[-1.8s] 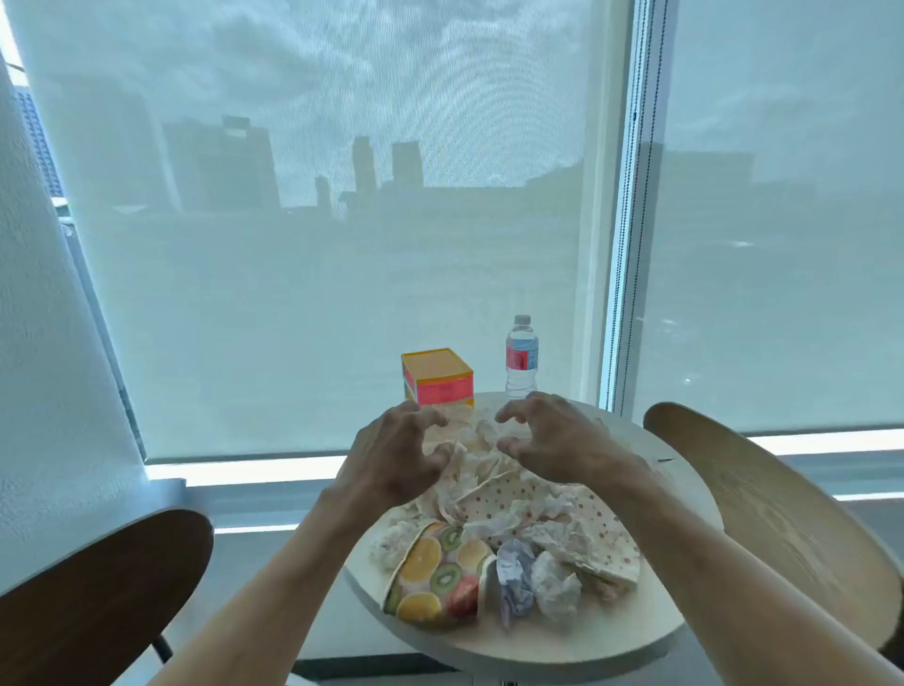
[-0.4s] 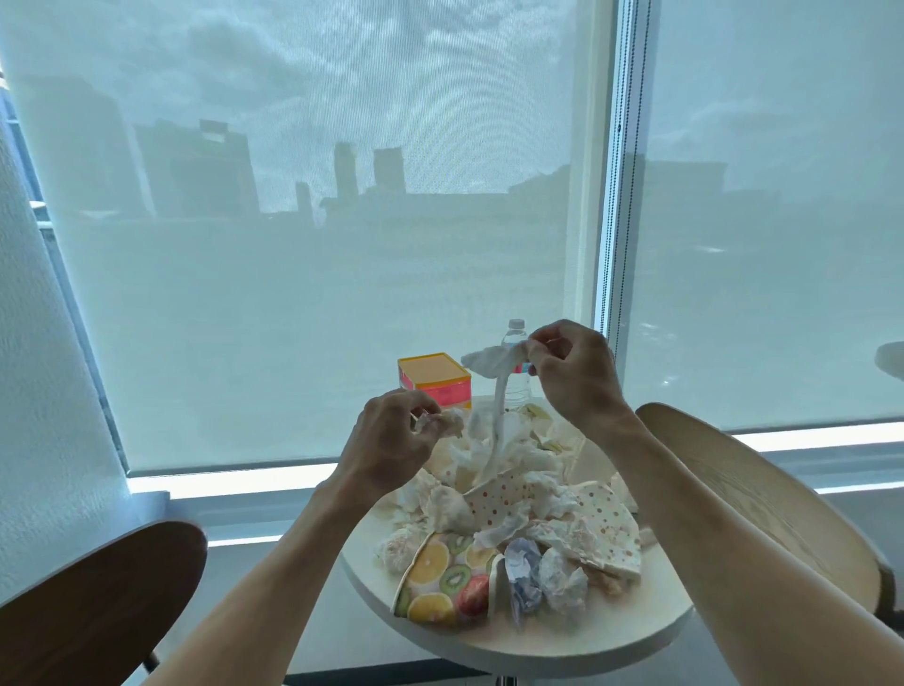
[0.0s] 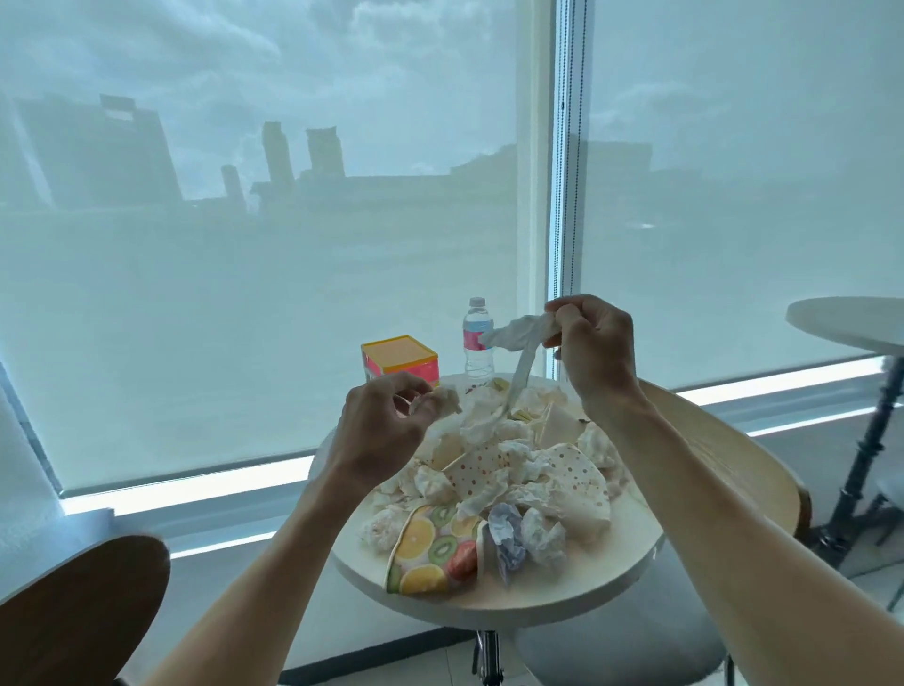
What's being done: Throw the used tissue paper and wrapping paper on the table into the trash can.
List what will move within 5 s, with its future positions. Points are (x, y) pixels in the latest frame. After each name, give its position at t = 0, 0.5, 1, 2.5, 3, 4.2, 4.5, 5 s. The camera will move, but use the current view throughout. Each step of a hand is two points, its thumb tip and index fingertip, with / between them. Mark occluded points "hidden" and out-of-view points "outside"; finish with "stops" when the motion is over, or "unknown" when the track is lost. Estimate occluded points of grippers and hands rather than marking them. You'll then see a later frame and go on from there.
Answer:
long white tissue strip: (525, 348) (702, 449) outside hidden hidden hidden hidden hidden
small white tissue wad: (442, 402) (552, 425) (785, 549) hidden hidden hidden hidden hidden
fruit-print paper cup: (435, 552) (435, 552) (435, 552) hidden (461, 556) (489, 487) (587, 517) (842, 652)
crumpled bluish paper: (506, 536) (506, 536) (506, 536) (506, 536) (508, 538) (511, 492) (632, 494) outside
left hand: (445, 392)/(435, 397) (549, 419)/(543, 419) (775, 540)/(768, 536) (541, 569)/(520, 539) (494, 567)/(450, 536) (492, 498)/(491, 492) (585, 532)/(574, 516) (815, 646)/(797, 611)
right hand: (567, 312)/(543, 309) (752, 375)/(727, 372) outside/(891, 544) (633, 543)/(616, 538) (491, 573)/(496, 506) (530, 487)/(516, 483) (646, 494)/(649, 497) outside

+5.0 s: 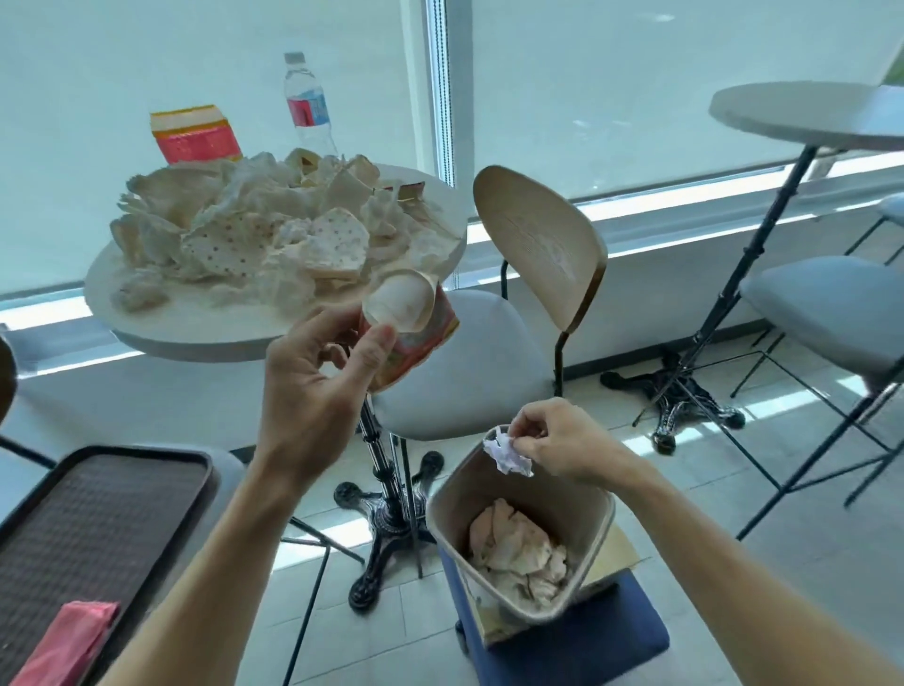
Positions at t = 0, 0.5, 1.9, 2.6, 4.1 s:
fruit-print paper cup: (410, 325) (497, 476) hidden hidden hidden
flattened polka-dot paper cup: (333, 242) (333, 242) (335, 223) (349, 185) (507, 558)
crumpled white tissue: (287, 286) (287, 286) (296, 263) (321, 229) (494, 527)
left hand: (386, 321)/(395, 300) (492, 470)/(494, 456) (294, 244)/(299, 232) (317, 210)/(308, 199) (501, 488)/(498, 454)
right hand: (516, 443)/(508, 449) (532, 373)/(524, 376) (353, 217)/(351, 191) (376, 174)/(375, 159) (530, 425)/(514, 420)

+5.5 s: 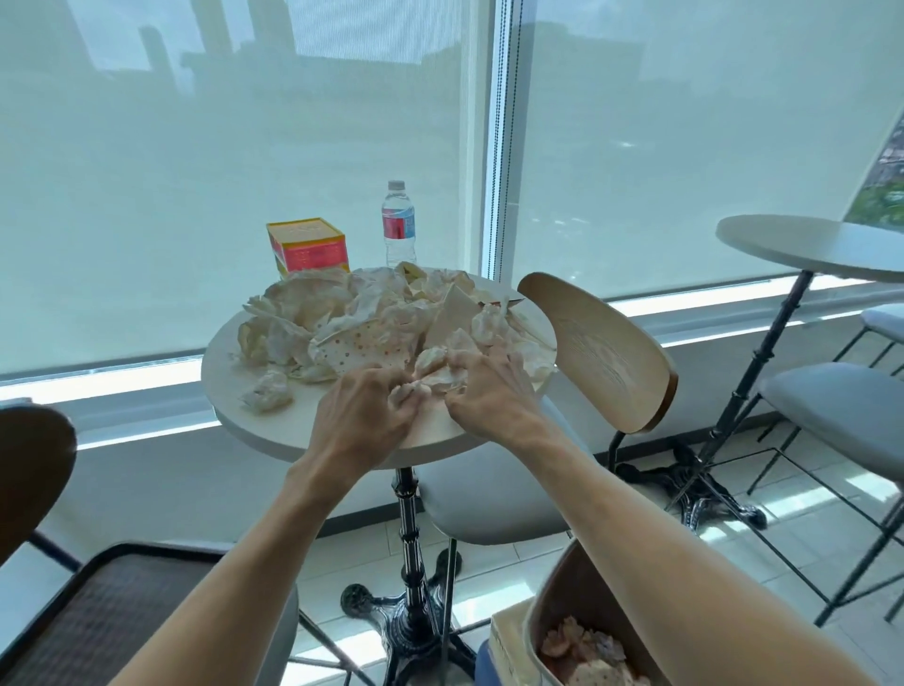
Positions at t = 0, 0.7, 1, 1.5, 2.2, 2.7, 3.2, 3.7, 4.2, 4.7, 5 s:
small white tissue ball: (407, 393) (456, 404) (534, 444) (614, 542) hidden hidden hidden hidden hidden hidden hidden
stained crumpled tissue: (442, 382) (513, 360) (583, 440) (637, 635) hidden hidden hidden hidden hidden hidden hidden
thin white tissue scrap: (451, 432) (451, 432) (451, 432) (451, 432) (451, 432) (442, 428) (433, 423) (412, 416) (438, 408) (537, 425) (608, 487)
twisted white tissue: (438, 356) (438, 356) (438, 356) (438, 356) (438, 356) (438, 356) (438, 356) (416, 363) (473, 341) (587, 453) (634, 564)
left hand: (427, 383)/(417, 382) (464, 398)/(457, 393) (542, 442)/(539, 440) (618, 538)/(615, 538) (609, 542)/(597, 520) (491, 433)/(462, 392) (434, 423)/(439, 415) (409, 418)/(410, 409) (438, 410)/(438, 396) (538, 432)/(530, 419) (617, 490)/(607, 487)
right hand: (453, 393)/(451, 359) (528, 370)/(521, 369) (595, 446)/(593, 451) (654, 593)/(640, 587) (630, 514)/(621, 512) (540, 427)/(531, 427) (448, 356)/(438, 335) (423, 364)/(413, 352) (466, 312)/(461, 301) (605, 429)/(606, 422) (618, 531)/(621, 532)

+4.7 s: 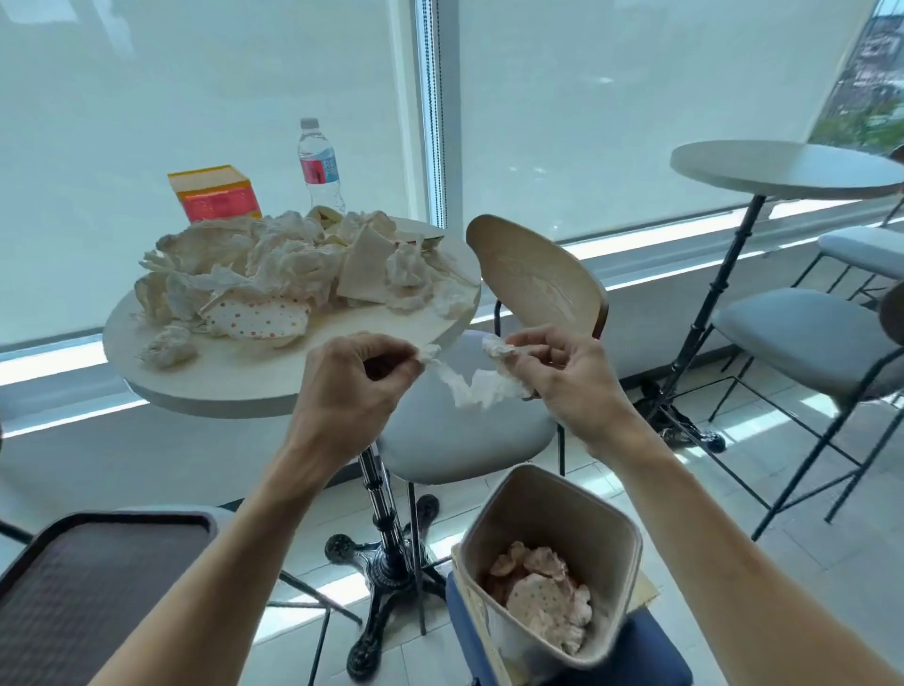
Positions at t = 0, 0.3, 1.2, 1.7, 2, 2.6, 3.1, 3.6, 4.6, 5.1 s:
thin white tissue scrap: (428, 354) (502, 409) hidden hidden hidden hidden hidden hidden hidden hidden
twisted white tissue: (487, 379) (547, 482) hidden hidden hidden hidden hidden hidden hidden hidden
crumpled white tissue wad: (407, 269) (407, 269) (407, 269) (407, 269) (377, 261) (349, 202) (345, 213) (354, 221) (515, 413) hidden
crumpled white tissue piece: (452, 298) (452, 298) (452, 298) (452, 298) (400, 271) (397, 276) (381, 267) (400, 200) (536, 552) hidden
left hand: (425, 360)/(420, 348) (507, 410)/(500, 409) (517, 418)/(511, 396) (398, 289)/(395, 277) (381, 262)/(381, 249) (355, 193)/(356, 177) (350, 205)/(348, 185) (357, 219)/(355, 193) (535, 416)/(531, 394) (536, 497)/(524, 465)
right hand: (498, 352)/(501, 346) (528, 452)/(534, 454) (543, 402)/(536, 403) (438, 284)/(440, 254) (397, 262)/(391, 242) (379, 228)/(376, 215) (378, 263)/(375, 266) (394, 215)/(396, 208) (562, 482)/(546, 467) (535, 417)/(525, 408)

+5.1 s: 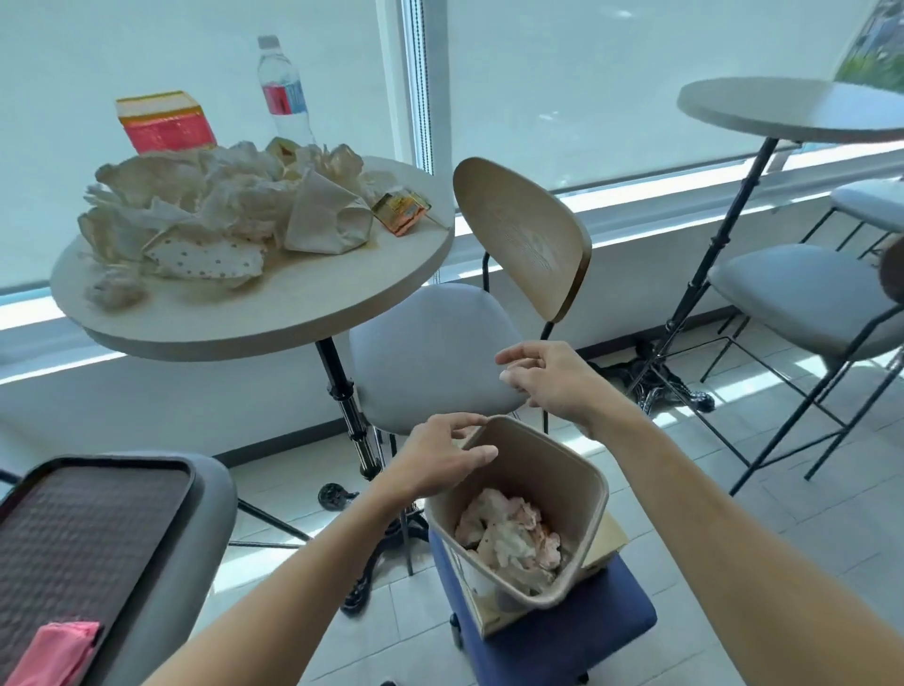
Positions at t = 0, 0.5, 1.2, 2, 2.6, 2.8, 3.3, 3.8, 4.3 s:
flattened plain cream paper cup: (326, 216) (326, 216) (339, 147) (87, 110) (110, 132) (166, 148) (343, 226) (468, 374) (505, 526)
ragged white tissue: (247, 202) (247, 202) (247, 202) (222, 195) (255, 108) (329, 134) (496, 367) (522, 522) hidden
left hand: (499, 449)/(492, 418) (331, 252)/(335, 239) (209, 188)/(214, 175) (110, 140)/(107, 131) (139, 157)/(128, 143) (195, 176)/(175, 157) (353, 258)/(355, 249) (467, 395)/(471, 393) (448, 393)/(450, 379)
right hand: (501, 370)/(491, 360) (371, 224)/(368, 215) (352, 145)/(373, 118) (246, 239)/(255, 201) (299, 164)/(301, 155) (364, 189)/(366, 178) (495, 387)/(493, 377) (542, 396)/(541, 388) (487, 334)/(483, 333)

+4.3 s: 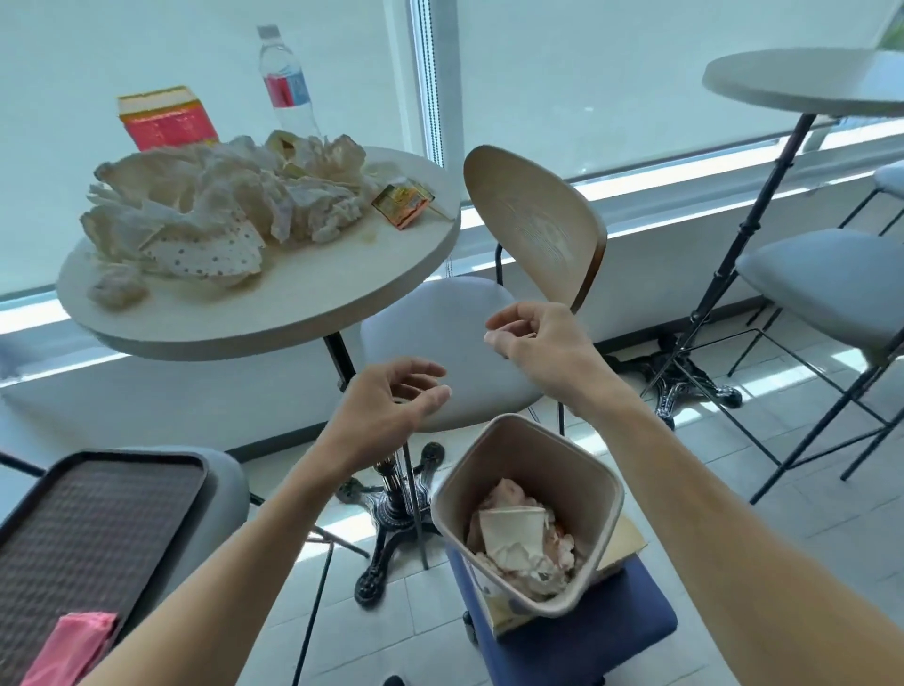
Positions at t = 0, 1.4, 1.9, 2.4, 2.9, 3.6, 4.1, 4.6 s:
crushed polka-dot paper cup: (205, 253) (128, 217) (24, 130) outside (74, 138) (454, 286) (518, 423) (518, 527)
folded white tissue: hidden hidden (143, 234) (152, 230) (194, 134) (515, 405) (531, 514) hidden
left hand: (448, 391)/(450, 377) (145, 209)/(139, 182) (96, 171)/(81, 138) (31, 171)/(19, 149) (142, 179)/(140, 152) (451, 301)/(456, 286) (516, 416)/(512, 392) (385, 330)/(386, 314)
right hand: (489, 329)/(485, 327) (198, 213)/(244, 229) (153, 131)/(194, 162) (235, 238)/(226, 253) (277, 162)/(279, 160) (512, 411)/(521, 415) (574, 372)/(569, 372) (452, 290)/(450, 294)

